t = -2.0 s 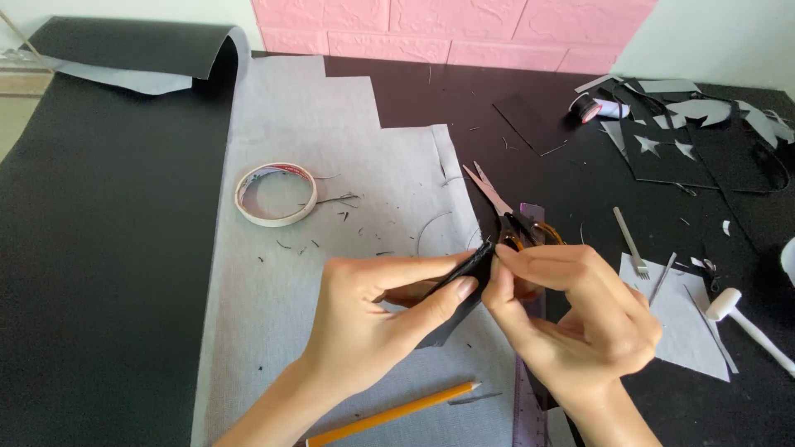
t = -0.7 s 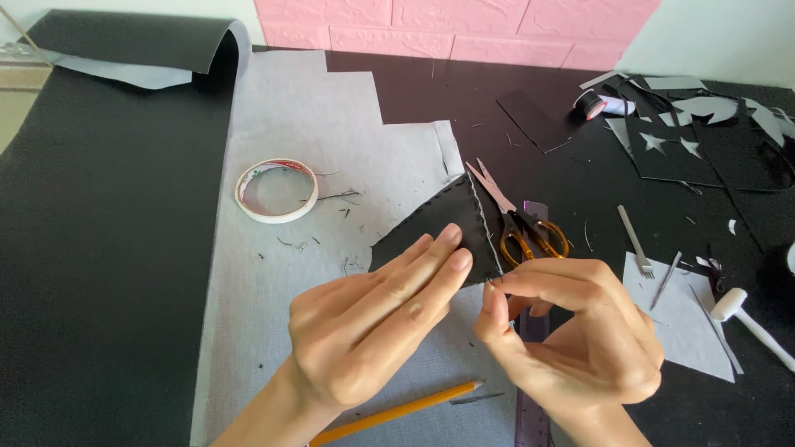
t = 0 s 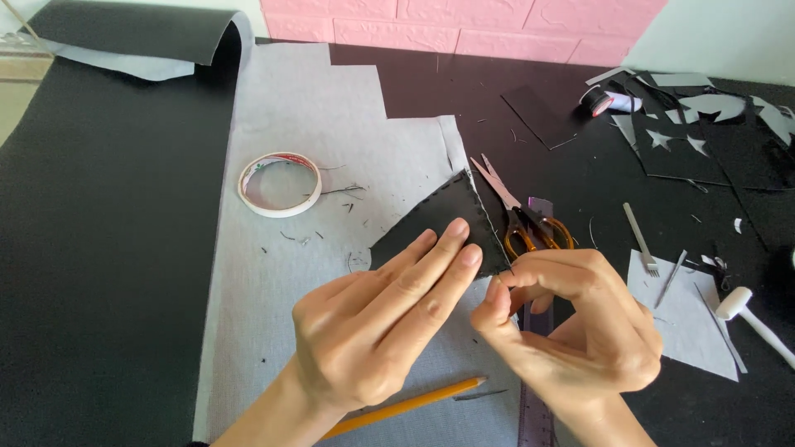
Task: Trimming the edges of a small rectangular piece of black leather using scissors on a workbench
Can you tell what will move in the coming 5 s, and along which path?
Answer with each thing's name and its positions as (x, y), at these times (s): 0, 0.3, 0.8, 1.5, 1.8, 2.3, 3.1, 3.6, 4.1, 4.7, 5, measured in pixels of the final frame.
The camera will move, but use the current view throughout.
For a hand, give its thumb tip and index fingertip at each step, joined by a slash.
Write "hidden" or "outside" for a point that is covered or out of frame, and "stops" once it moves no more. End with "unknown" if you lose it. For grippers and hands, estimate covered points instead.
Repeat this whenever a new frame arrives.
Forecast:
stitched black leather piece: (441, 223) (431, 215) (429, 220) (439, 231) (465, 274) (445, 278) (462, 299) (452, 314) (454, 320) (442, 322) (445, 320)
left hand: (446, 283)/(472, 256) (440, 244)/(454, 238) (433, 255)/(463, 243) (438, 253)/(460, 238) (462, 273)/(478, 251) (485, 284)/(485, 213) (450, 265)/(455, 253) (465, 274)/(466, 243) (475, 283)/(467, 260) (467, 265)/(461, 254) (465, 263)/(462, 246)
right hand: (499, 269)/(508, 283) (497, 268)/(504, 281) (494, 249)/(493, 264) (490, 249)/(486, 263) (501, 245)/(503, 255) (500, 265)/(501, 276) (488, 256)/(485, 267) (482, 273)/(480, 270) (492, 258)/(491, 264) (489, 246)/(480, 242) (493, 244)/(481, 239)

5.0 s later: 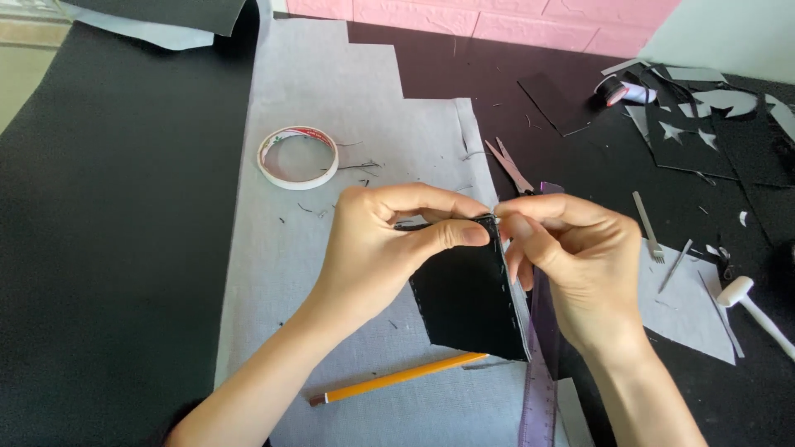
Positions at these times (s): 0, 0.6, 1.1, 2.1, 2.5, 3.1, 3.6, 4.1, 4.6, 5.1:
stitched black leather piece: (463, 288) (471, 287) (446, 252) (429, 246) (428, 245) (421, 233) (427, 278) (423, 237) (419, 220) (415, 217)
orange-handled scissors: (524, 186) (524, 186) (524, 186) (626, 133) (557, 168) (617, 152) (668, 143) (528, 242) stops
left hand: (488, 232)/(484, 217) (495, 239)/(490, 220) (456, 202)/(454, 192) (443, 195)/(445, 190) (439, 194)/(442, 189) (429, 182)/(431, 178) (449, 217)/(452, 217) (426, 185)/(429, 176) (414, 172)/(416, 170) (411, 168)/(412, 165)
right hand: (513, 218)/(501, 213) (515, 225)/(509, 234) (591, 192)/(585, 185) (561, 193)/(573, 166) (538, 209)/(543, 191) (607, 197)/(653, 172) (633, 177)/(646, 168) (581, 290)/(538, 302) stops

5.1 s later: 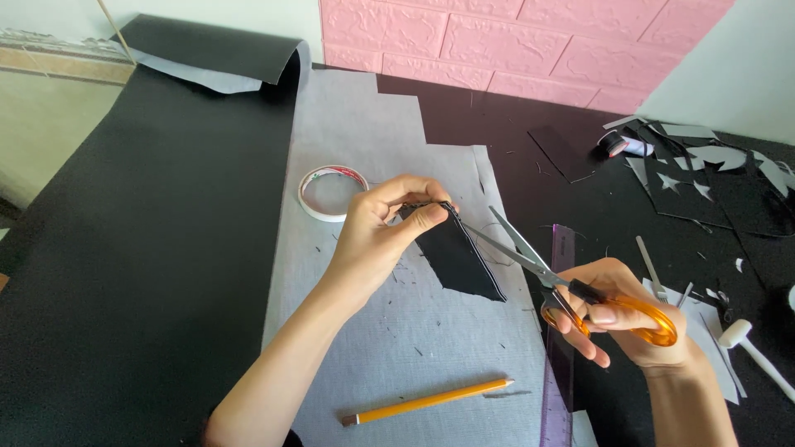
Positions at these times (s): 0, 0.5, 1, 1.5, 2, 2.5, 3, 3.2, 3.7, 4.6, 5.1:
stitched black leather piece: (450, 252) (439, 264) (433, 268) (445, 248) (446, 255) (450, 250) (481, 274) (510, 325) (470, 262) (461, 259) (454, 248)
orange-handled scissors: (549, 277) (556, 284) (551, 284) (543, 268) (551, 278) (551, 271) (555, 271) (547, 270) (585, 287) (573, 283) (568, 281)
left hand: (448, 209)/(448, 206) (454, 222)/(455, 218) (457, 222)/(456, 218) (449, 209)/(445, 211) (454, 216)/(452, 217) (453, 212)/(451, 212) (457, 217)/(451, 214) (515, 273)/(509, 263) (465, 219)/(459, 216) (465, 220)/(461, 218) (464, 223)/(461, 225)
right hand: (596, 319)/(561, 331) (604, 328)/(579, 338) (596, 322)/(573, 338) (586, 299)/(576, 318) (588, 312)/(577, 335) (596, 306)/(578, 329) (606, 309)/(571, 319) (580, 305)/(567, 317) (649, 332)/(600, 340) (633, 328)/(593, 336) (622, 320)/(586, 334)

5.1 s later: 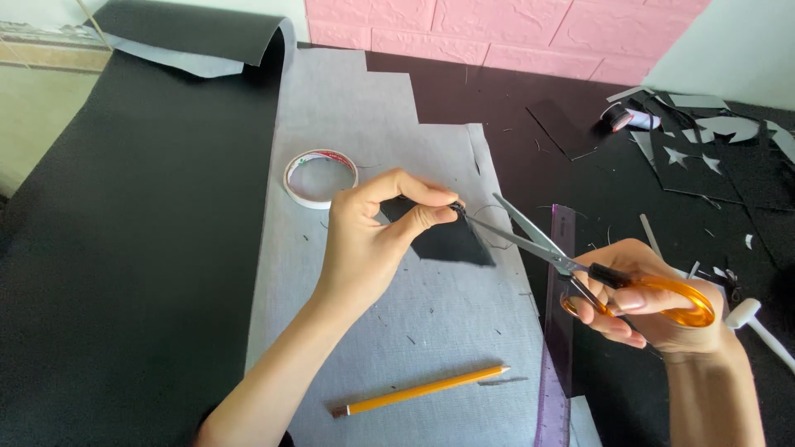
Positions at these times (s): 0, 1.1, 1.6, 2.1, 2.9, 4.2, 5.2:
stitched black leather piece: (441, 233) (458, 250) (460, 249) (462, 252) (462, 245) (442, 262) (446, 247)
orange-handled scissors: (565, 264) (549, 260) (540, 257) (533, 255) (521, 255) (532, 265) (560, 272)
left hand: (452, 207)/(449, 208) (447, 200)/(431, 204) (445, 196)/(430, 199) (440, 194)/(430, 196) (427, 186)/(415, 189) (445, 201)/(427, 208) (453, 201)/(447, 196)
right hand: (621, 306)/(584, 320) (605, 305)/(565, 312) (592, 301)/(548, 309) (582, 301)/(551, 305) (555, 296)/(517, 311) (564, 300)/(561, 320) (605, 320)/(580, 328)

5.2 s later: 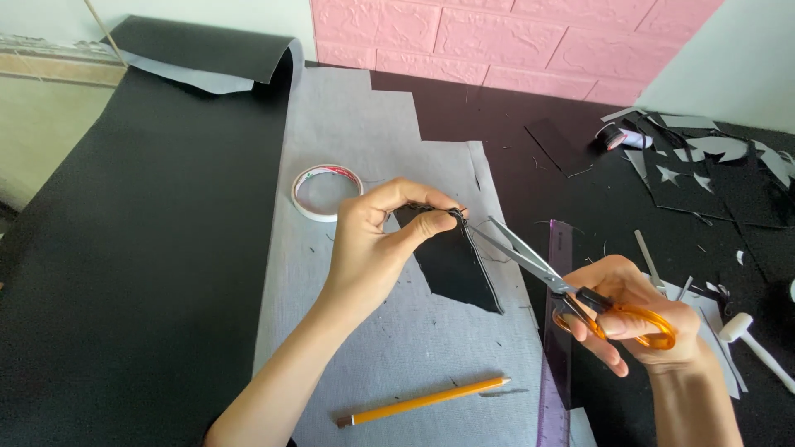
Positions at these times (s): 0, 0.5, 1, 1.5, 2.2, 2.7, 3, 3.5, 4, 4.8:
stitched black leather piece: (450, 260) (449, 260) (442, 264) (445, 262) (445, 263) (431, 255) (425, 252) (433, 256) (439, 252) (451, 257)
orange-handled scissors: (558, 284) (556, 281) (557, 283) (562, 284) (561, 284) (556, 286) (551, 283) (539, 277) (526, 270) (522, 268)
left hand: (457, 216)/(452, 211) (457, 216)/(455, 209) (459, 217)/(457, 216) (457, 218)/(457, 215) (459, 218)/(457, 215) (456, 221)/(457, 220) (454, 220)/(456, 219) (445, 214)/(445, 211) (440, 206)/(435, 205) (441, 208)/(433, 207)
right hand: (602, 331)/(578, 339) (600, 329)/(577, 337) (602, 331)/(583, 339) (608, 331)/(585, 339) (606, 334)/(585, 338) (603, 328)/(585, 341) (597, 324)/(579, 337) (581, 314)/(560, 329) (563, 310)/(544, 324) (558, 311)/(539, 322)

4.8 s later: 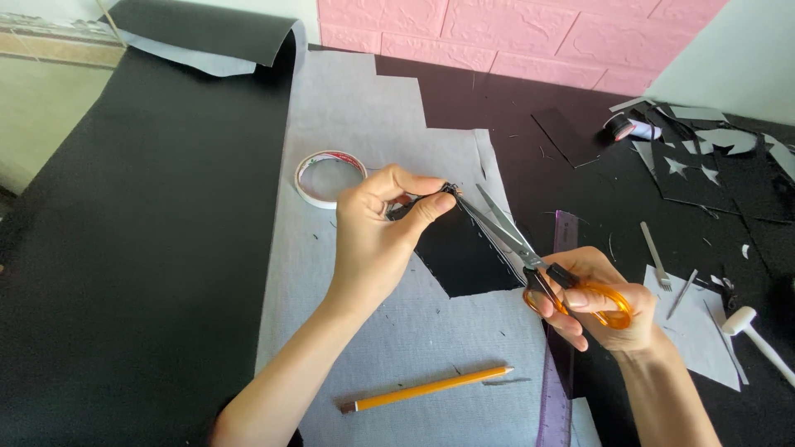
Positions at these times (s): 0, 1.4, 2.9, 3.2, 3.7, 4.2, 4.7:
stitched black leather piece: (458, 246) (458, 257) (456, 258) (458, 253) (460, 248) (458, 249) (441, 249)
orange-handled scissors: (530, 258) (527, 267) (559, 276) stops
left hand: (450, 195)/(441, 194) (455, 205)/(449, 199) (466, 207)/(471, 206) (465, 208)/(466, 204) stops
right hand: (566, 301)/(545, 312) (541, 312)/(565, 318) (601, 322)/(582, 331) stops

